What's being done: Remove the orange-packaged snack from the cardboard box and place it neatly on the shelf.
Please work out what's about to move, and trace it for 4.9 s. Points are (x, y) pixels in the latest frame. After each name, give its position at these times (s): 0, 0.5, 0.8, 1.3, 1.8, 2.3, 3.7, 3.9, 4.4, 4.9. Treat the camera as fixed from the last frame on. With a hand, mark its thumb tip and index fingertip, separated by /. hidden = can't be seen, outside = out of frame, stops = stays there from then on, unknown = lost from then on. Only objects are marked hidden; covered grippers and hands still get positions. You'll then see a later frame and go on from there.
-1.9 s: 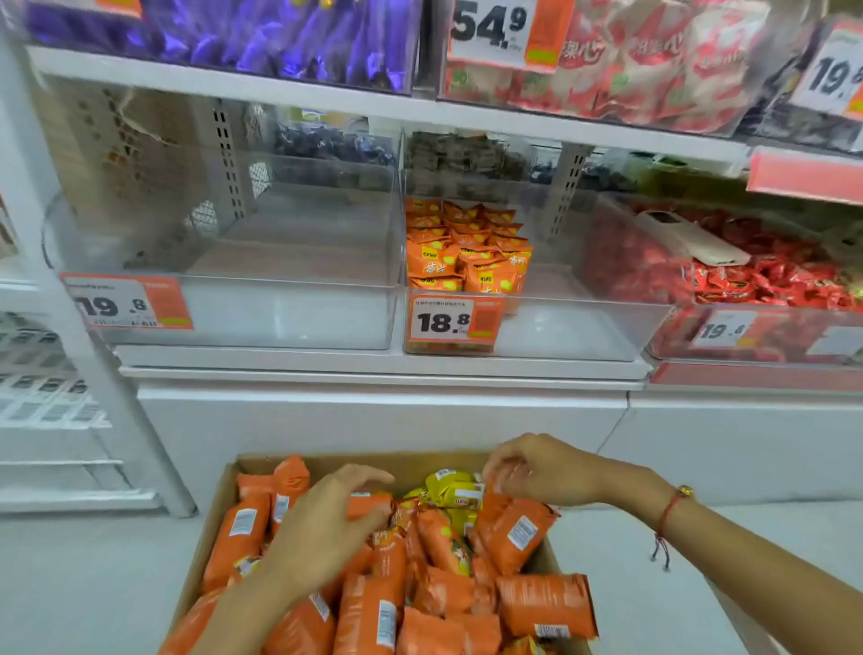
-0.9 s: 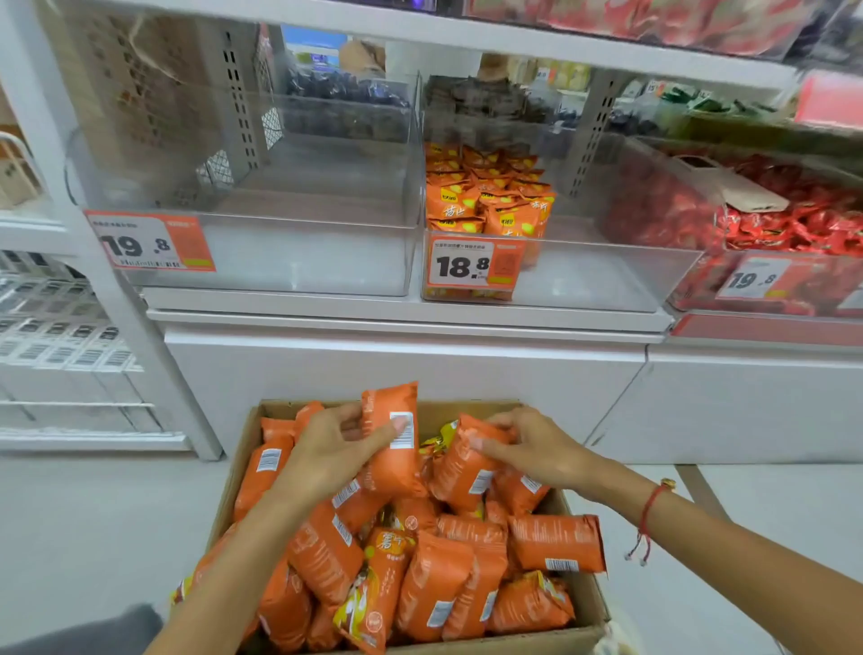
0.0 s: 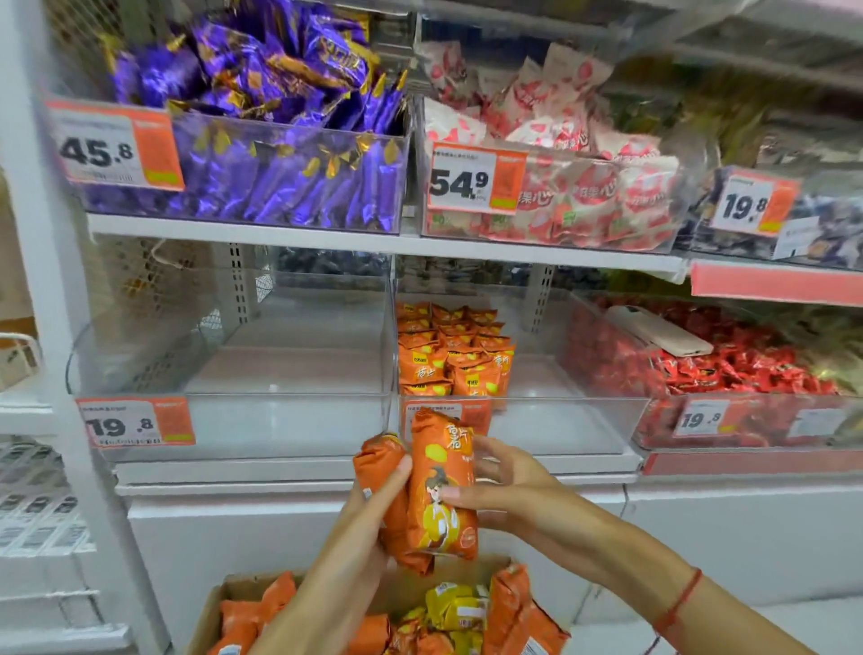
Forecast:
orange snack packet: (442, 483) (535, 356) (510, 384) (509, 366) stops
orange snack packet: (386, 493) (385, 404) (385, 412) (414, 411) (538, 315) (537, 340) (515, 406) stops
left hand: (415, 468)/(423, 446) (383, 377)/(392, 373) (385, 382)/(397, 378) (413, 382)/(427, 374) (525, 332)/(504, 318) (532, 343)/(524, 300) (445, 397)/(398, 327) (446, 395)/(396, 328) (427, 423)/(403, 369) outside
right hand: (437, 500)/(435, 443) (528, 370)/(534, 339) (500, 385)/(511, 358) (501, 372)/(510, 345) (559, 312)/(549, 297) (539, 341)/(532, 310) (491, 368)/(492, 342) (491, 372)/(491, 345) (538, 407)/(526, 389) outside

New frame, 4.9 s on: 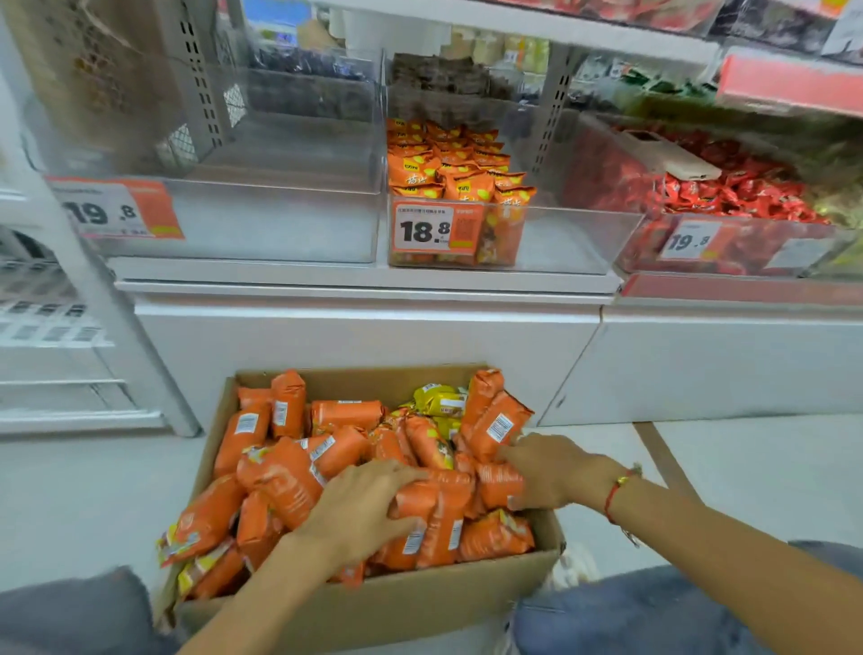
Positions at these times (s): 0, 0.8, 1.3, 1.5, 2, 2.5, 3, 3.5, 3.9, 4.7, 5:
orange snack packet: (499, 483) (463, 361) (315, 332) (304, 332) (363, 324) (435, 138) (436, 66) (434, 85) (431, 90) (426, 84) (440, 92)
orange snack packet: hidden hidden (394, 403) (391, 400) (437, 314) (558, 165) (547, 145) (516, 163) (512, 161) (513, 138) (513, 138)
left hand: (431, 514)/(437, 461) (421, 359)/(421, 355) (316, 323)/(315, 327) (304, 326)/(307, 330) (367, 312)/(373, 316) (427, 156)/(430, 157) (440, 82)/(415, 74) (434, 103)/(416, 88) (426, 109)/(417, 86) (428, 91)/(418, 79) (425, 83)/(423, 75)
right hand: (506, 496)/(493, 453) (475, 357)/(446, 370) (426, 376)/(429, 397) (373, 397)/(411, 388) (437, 303)/(413, 312) (551, 187)/(554, 180) (541, 146)/(555, 132) (507, 173)/(527, 149) (502, 152)/(523, 157) (492, 114)/(493, 96) (432, 120)/(431, 99)

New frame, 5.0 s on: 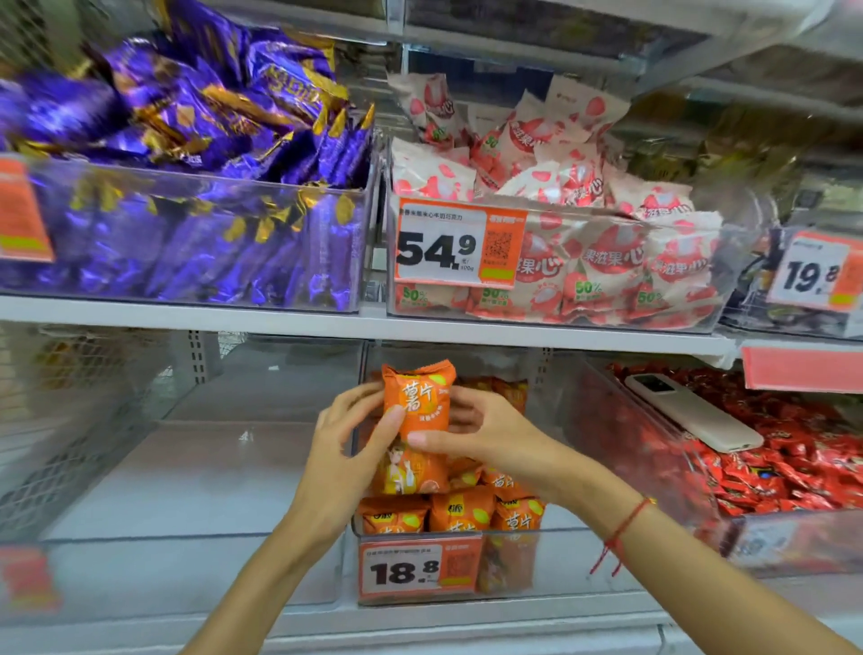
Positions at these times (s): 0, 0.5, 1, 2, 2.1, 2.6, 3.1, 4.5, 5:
orange snack packet: (417, 428) (542, 412) (520, 419) (522, 409) stops
orange snack packet: hidden hidden hidden outside outside outside outside outside (351, 572)
orange snack packet: hidden hidden hidden outside outside outside hidden outside (600, 549)
left hand: (399, 412)/(401, 385) (378, 418)/(364, 397) (383, 418)/(372, 398) outside outside outside outside outside (385, 611)/(336, 528)
right hand: (411, 439)/(412, 401) (529, 425)/(543, 405) (505, 429)/(518, 431) outside outside outside outside outside (582, 514)/(563, 509)

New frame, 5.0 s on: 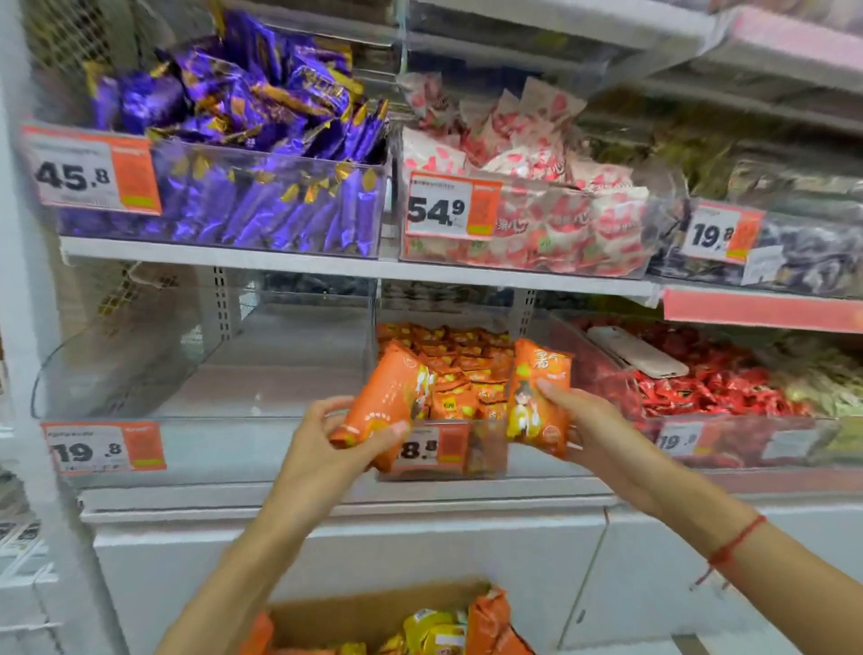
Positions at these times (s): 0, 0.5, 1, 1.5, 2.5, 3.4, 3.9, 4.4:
orange snack packet: (384, 404) (397, 346) (398, 349) (398, 349) (516, 381) (509, 386) (512, 379) (512, 379)
orange snack packet: (539, 396) (512, 370) (505, 369) stops
left hand: (405, 429)/(368, 397) (395, 349)/(378, 326) (394, 359)/(382, 330) (398, 360)/(385, 332) (429, 406)/(383, 335) (428, 417)/(383, 339) (263, 632)/(274, 623) outside
right hand: (533, 387)/(523, 395) (508, 379)/(519, 363) (495, 377)/(512, 367) (513, 373)/(533, 357) (503, 396)/(520, 372) (519, 400)/(521, 361) (440, 618)/(423, 611) outside

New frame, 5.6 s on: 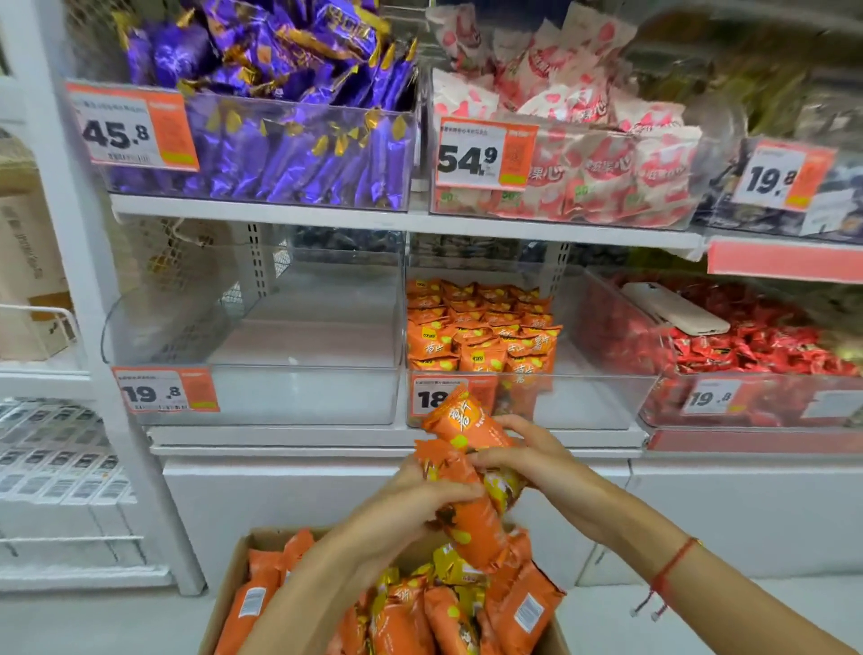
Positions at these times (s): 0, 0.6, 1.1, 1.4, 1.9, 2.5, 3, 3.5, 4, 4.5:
orange snack packet: (475, 439) (595, 310) (555, 359) (556, 360) (556, 349) stops
orange snack packet: (462, 502) (429, 331) (464, 346) (505, 341) (603, 291) (593, 317) (569, 362) (563, 386) stops
left hand: (495, 489)/(468, 452) (428, 306)/(436, 310) (464, 334)/(459, 326) (513, 327)/(494, 309) (583, 333)/(554, 291) (591, 324)/(571, 277) (535, 360)/(539, 347) (474, 350)/(441, 297) (475, 362)/(428, 294) (474, 361)/(429, 291)
right hand: (461, 465)/(469, 428) (576, 302)/(577, 300) (549, 363)/(553, 341) (551, 347)/(566, 327) (629, 293)/(634, 276) (588, 335)/(588, 301) (561, 343)/(561, 336) (553, 349)/(551, 324) (521, 350)/(529, 326) (524, 309)/(534, 293)

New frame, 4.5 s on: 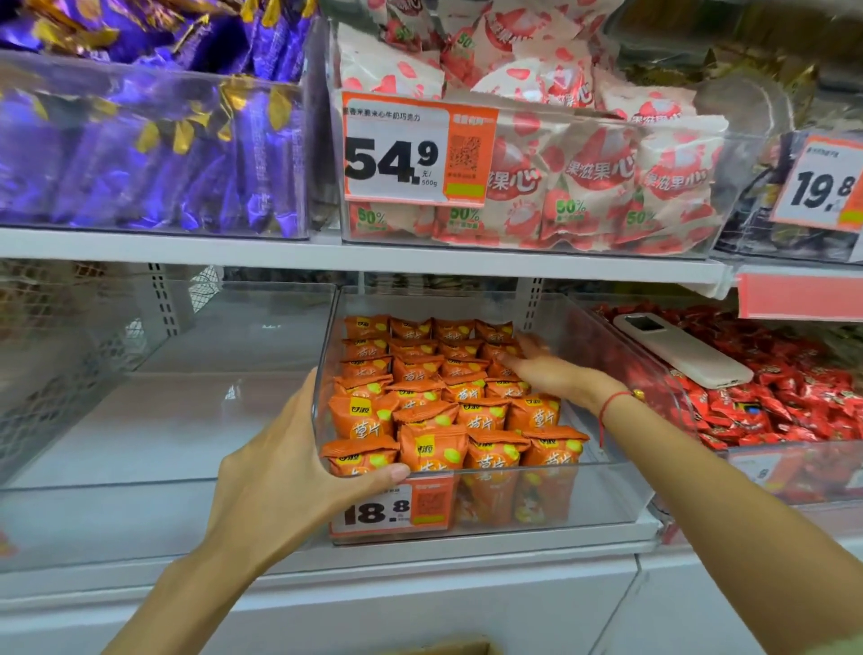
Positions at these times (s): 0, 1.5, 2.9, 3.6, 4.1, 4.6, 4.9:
orange snack packet: hidden outside outside (357, 582) (526, 343) (546, 323) (534, 333)
orange snack packet: hidden outside outside (543, 620) (665, 389) (636, 386) (631, 385)
left hand: (414, 468)/(351, 354) outside outside (373, 560)/(362, 533) (535, 331)/(515, 320) (559, 311)/(538, 296) (545, 329)/(530, 302)
right hand: (493, 354)/(506, 331) outside outside (498, 588)/(515, 486) (635, 368)/(659, 352) (598, 384)/(621, 347) (597, 385)/(616, 347)

